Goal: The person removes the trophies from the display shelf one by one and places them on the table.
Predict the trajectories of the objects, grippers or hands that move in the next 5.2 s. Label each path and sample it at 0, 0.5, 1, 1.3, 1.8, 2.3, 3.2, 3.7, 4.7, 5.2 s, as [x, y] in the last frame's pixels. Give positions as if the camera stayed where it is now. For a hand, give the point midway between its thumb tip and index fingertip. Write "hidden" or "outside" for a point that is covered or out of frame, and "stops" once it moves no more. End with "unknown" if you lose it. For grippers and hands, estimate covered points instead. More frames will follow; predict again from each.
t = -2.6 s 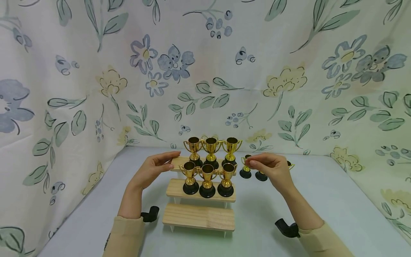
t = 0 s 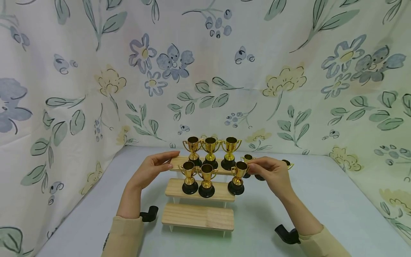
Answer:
small gold trophy with black base: [238, 178] [248, 175] [249, 173] [249, 173] [248, 176] [247, 177] [246, 180] stops
right hand: [250, 166] [260, 164] [262, 163] [260, 163] [258, 165] [256, 168] stops

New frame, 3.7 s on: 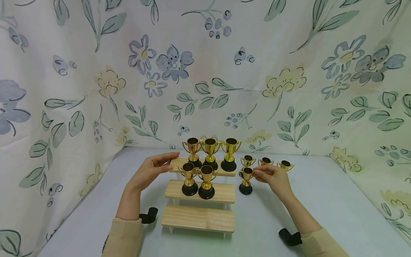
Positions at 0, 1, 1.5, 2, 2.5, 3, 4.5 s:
right hand: [255, 171] [256, 172] [257, 170] [264, 162] [254, 163] [222, 172] [215, 173]

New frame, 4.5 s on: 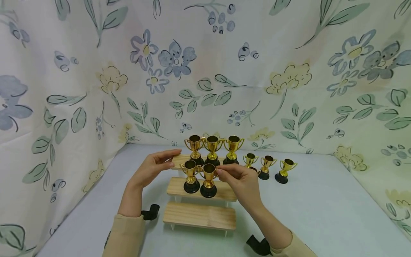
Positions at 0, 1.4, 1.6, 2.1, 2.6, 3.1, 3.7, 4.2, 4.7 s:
small gold trophy with black base: [209, 181] [233, 178] [237, 177] [249, 177] [262, 174] [268, 174] [270, 174] [269, 175] [269, 179]
right hand: [217, 171] [245, 168] [250, 167] [262, 166] [275, 166] [281, 165] [282, 165] [280, 166] [278, 170]

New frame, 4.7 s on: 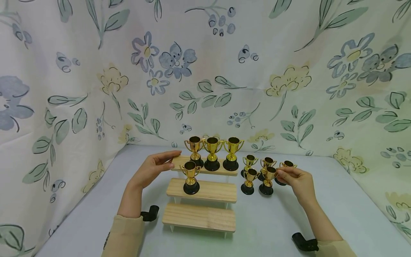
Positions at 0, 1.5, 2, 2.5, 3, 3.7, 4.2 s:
right hand: [278, 171] [278, 176] [279, 174] [284, 166] [267, 160] [228, 169] [204, 168]

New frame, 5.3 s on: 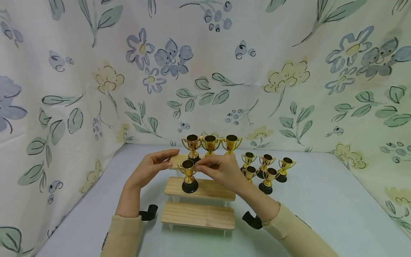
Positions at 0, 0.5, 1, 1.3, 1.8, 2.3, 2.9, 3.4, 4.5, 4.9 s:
small gold trophy with black base: [189, 176] [195, 176] [206, 179] [215, 182] [236, 179] [254, 175] [276, 169] [287, 168] [293, 174] [290, 179]
right hand: [196, 169] [200, 167] [214, 171] [225, 173] [247, 170] [267, 166] [291, 161] [302, 160] [306, 166] [302, 172]

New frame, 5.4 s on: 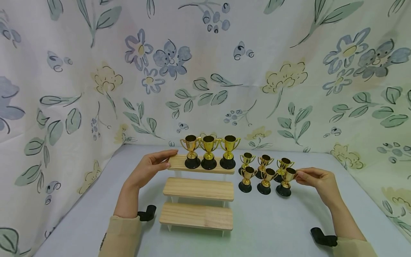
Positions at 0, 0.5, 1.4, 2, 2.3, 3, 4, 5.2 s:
small gold trophy with black base: [228, 152] [228, 152] [228, 152] [228, 152] [228, 152] [228, 152] [229, 152] [237, 153]
right hand: [298, 174] [298, 177] [300, 176] [303, 167] [302, 161] [269, 150] [240, 139] [249, 141]

